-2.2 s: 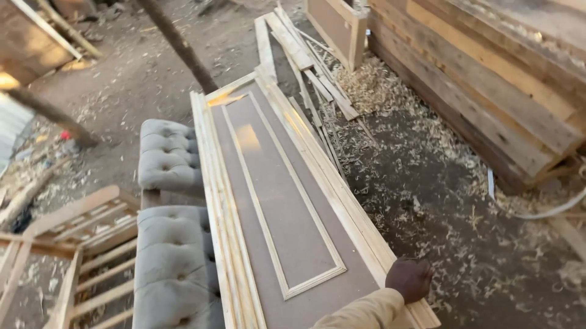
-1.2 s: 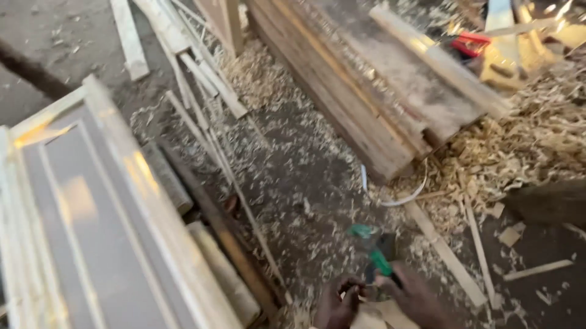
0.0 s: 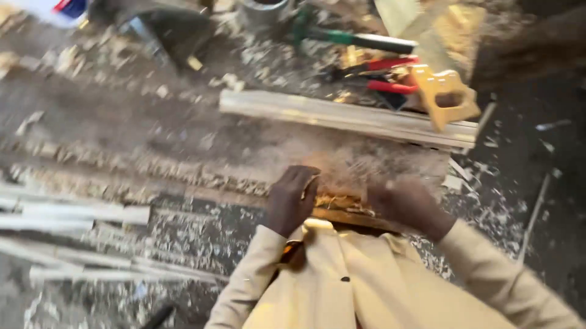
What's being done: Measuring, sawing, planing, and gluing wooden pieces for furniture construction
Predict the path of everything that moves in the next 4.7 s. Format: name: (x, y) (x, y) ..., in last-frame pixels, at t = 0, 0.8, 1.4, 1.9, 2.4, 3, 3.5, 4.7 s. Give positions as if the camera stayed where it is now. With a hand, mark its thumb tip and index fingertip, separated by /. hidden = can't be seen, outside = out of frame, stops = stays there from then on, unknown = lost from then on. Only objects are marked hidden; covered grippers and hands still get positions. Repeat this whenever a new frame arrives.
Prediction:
wooden moulding strip: (346, 119) (336, 157) (312, 202) (261, 124) (329, 154) (337, 160) (342, 144) (360, 153)
yellow try square with black stock: (423, 26) (423, 26) (423, 26) (423, 26) (423, 26) (428, 105) (431, 151) (283, 129)
left hand: (321, 181)/(323, 174) (339, 177)/(347, 148) (354, 228)/(339, 187) (342, 218)/(348, 159) (292, 186)/(293, 178) (239, 146)/(245, 128) (250, 149)/(245, 121) (283, 177)/(288, 156)
right hand: (371, 192)/(377, 187) (399, 227)/(399, 218) (383, 211)/(379, 214) (381, 261)/(392, 206) (391, 168)/(406, 144) unknown

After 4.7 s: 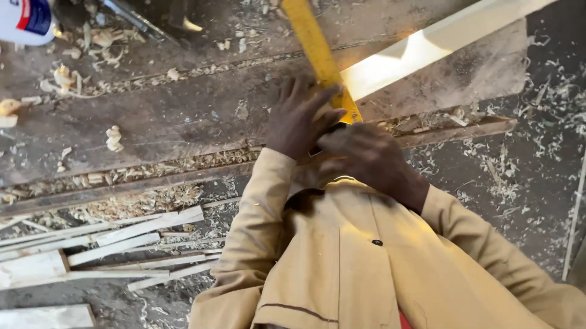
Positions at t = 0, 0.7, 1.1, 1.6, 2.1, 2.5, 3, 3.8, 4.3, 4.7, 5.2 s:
wooden moulding strip: (417, 51) (412, 47) (413, 48) (410, 47) (405, 55) (414, 57) (402, 84) (400, 86) (409, 80) (411, 75) (417, 67)
yellow try square with black stock: (319, 55) (319, 53) (321, 57) (323, 62) (329, 59) (337, 66) (470, 83) (370, 81) (370, 73) (369, 68) (372, 60)
red pencil: hidden (391, 80) (372, 71) (364, 61) (375, 82) (384, 98) (528, 101) (449, 115) (420, 117) (403, 103) (402, 94)
left hand: (339, 110)/(338, 83) (349, 126)/(334, 86) (350, 127)/(334, 89) (351, 132)/(335, 87) (355, 129)/(339, 85) (333, 123)/(321, 72) (320, 112)/(324, 97) (344, 115)/(354, 106) (349, 112)/(352, 102) (349, 107)/(352, 101) (350, 106)/(352, 100)
right hand: (330, 157)/(329, 149) (386, 77)/(375, 88) (375, 72)/(371, 68) (360, 66)/(357, 61) (377, 97)/(363, 104) (355, 123)/(368, 121) (487, 131)/(507, 121) (423, 126)/(430, 114) (419, 120)/(412, 112) (403, 105)/(395, 95) (400, 92)/(389, 88)

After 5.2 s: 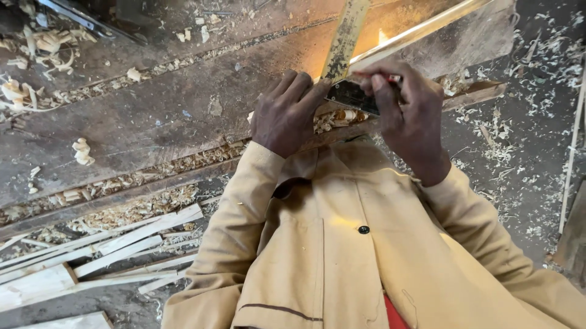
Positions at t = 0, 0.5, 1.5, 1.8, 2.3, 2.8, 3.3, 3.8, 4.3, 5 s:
wooden moulding strip: (394, 44) (425, 29) outside outside outside outside outside outside outside outside
yellow try square with black stock: (345, 41) outside outside stops
red pencil: (380, 77) outside hidden hidden hidden hidden hidden hidden hidden hidden
left hand: (327, 95)/(329, 88) (315, 97)/(310, 73) (400, 1)/outside outside outside outside outside outside outside outside
right hand: (377, 75)/(365, 71) (361, 32)/(358, 25) outside outside (560, 77)/(569, 67) (512, 110)/(514, 88) (522, 105)/(517, 86) (548, 101)/(544, 76) (585, 34)/outside outside

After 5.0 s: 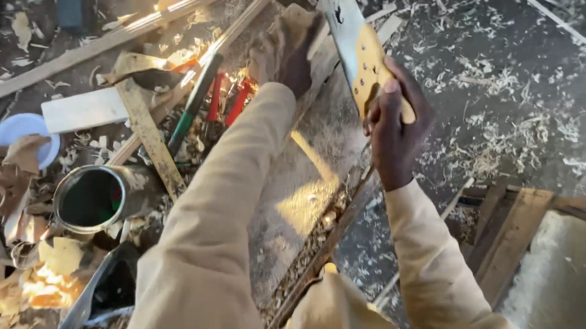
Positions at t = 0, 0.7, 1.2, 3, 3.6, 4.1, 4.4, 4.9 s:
wooden moulding strip: (320, 38) (317, 25) (315, 27) (313, 20) (314, 18) (314, 17) (317, 18) outside
hand saw with yellow wooden handle: (354, 41) (353, 84) (328, 14) (350, 138) (340, 121) (326, 27) (337, 52) (334, 22)
left hand: (298, 61)/(317, 2) (294, 64)/(276, 16) (301, 69)/(274, 21) (300, 65)/(271, 25) (296, 59)/(268, 22) (308, 72)/(273, 21) (308, 63)/(281, 10) (312, 70)/(287, 21)
right hand: (396, 84)/(386, 63) (389, 138)/(383, 120) (354, 71)/(354, 42) (392, 214)/(396, 197) (368, 200)/(365, 179) (355, 95)/(352, 70) (366, 133)/(369, 112) (363, 89)/(361, 67)

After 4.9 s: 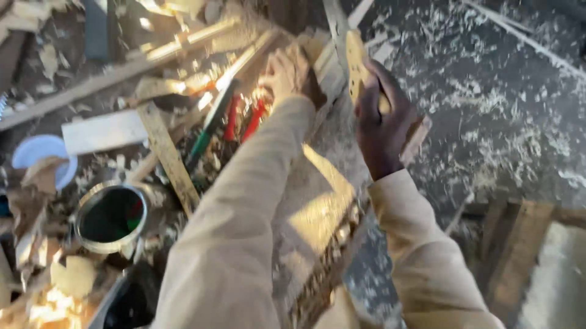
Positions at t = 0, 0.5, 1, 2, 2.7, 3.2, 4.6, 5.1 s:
wooden moulding strip: (353, 20) (349, 10) (323, 45) (316, 49) (313, 38) (323, 54) (315, 41) (317, 39)
hand saw with yellow wooden handle: (345, 38) (335, 46) (344, 81) (336, 41) (337, 42) (347, 51) (369, 138) (364, 141)
left hand: (316, 85)/(293, 42) (295, 59)/(291, 29) (318, 86)/(295, 39) (301, 67)/(290, 38) (318, 89)/(289, 36) (318, 74)/(290, 32) (305, 76)/(287, 48) (311, 82)/(288, 45)
right hand: (373, 97)/(370, 78) (371, 97)/(365, 98) (377, 144)/(376, 124) (358, 90)/(365, 64) (366, 111)/(363, 86) (370, 86)/(363, 62) (408, 184)/(405, 170) (412, 226)/(407, 216)

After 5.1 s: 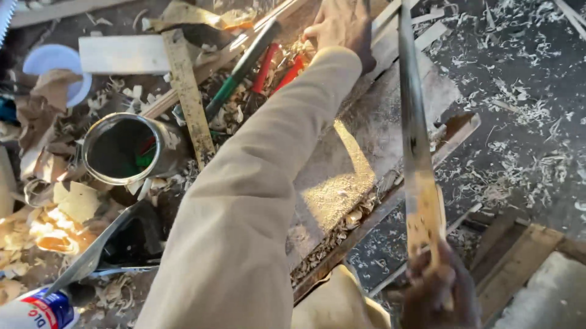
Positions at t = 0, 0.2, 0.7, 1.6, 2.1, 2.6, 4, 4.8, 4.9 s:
wooden moulding strip: (386, 15) (384, 2) (400, 25) (395, 26) (390, 21) outside (396, 16) outside (421, 8)
hand saw with yellow wooden handle: (418, 142) (416, 21) (423, 105) (427, 113) (432, 67) (447, 7) (429, 146) outside (441, 24)
left hand: (365, 63)/(353, 15) (352, 36)/(360, 4) (357, 38)/(352, 14) (373, 68)/(359, 14) (353, 39)/(359, 17) (368, 54)/outside (366, 52)/(361, 10) (353, 22)/outside (350, 27)/outside
right hand: (449, 245)/(443, 232) (433, 113)/(444, 110) (434, 169)/(447, 164) (432, 190)/(436, 183) (444, 160)/(442, 138) (445, 89)/(455, 63) (450, 238)/(452, 225) (461, 85)/(461, 70) (461, 89)/(458, 69)

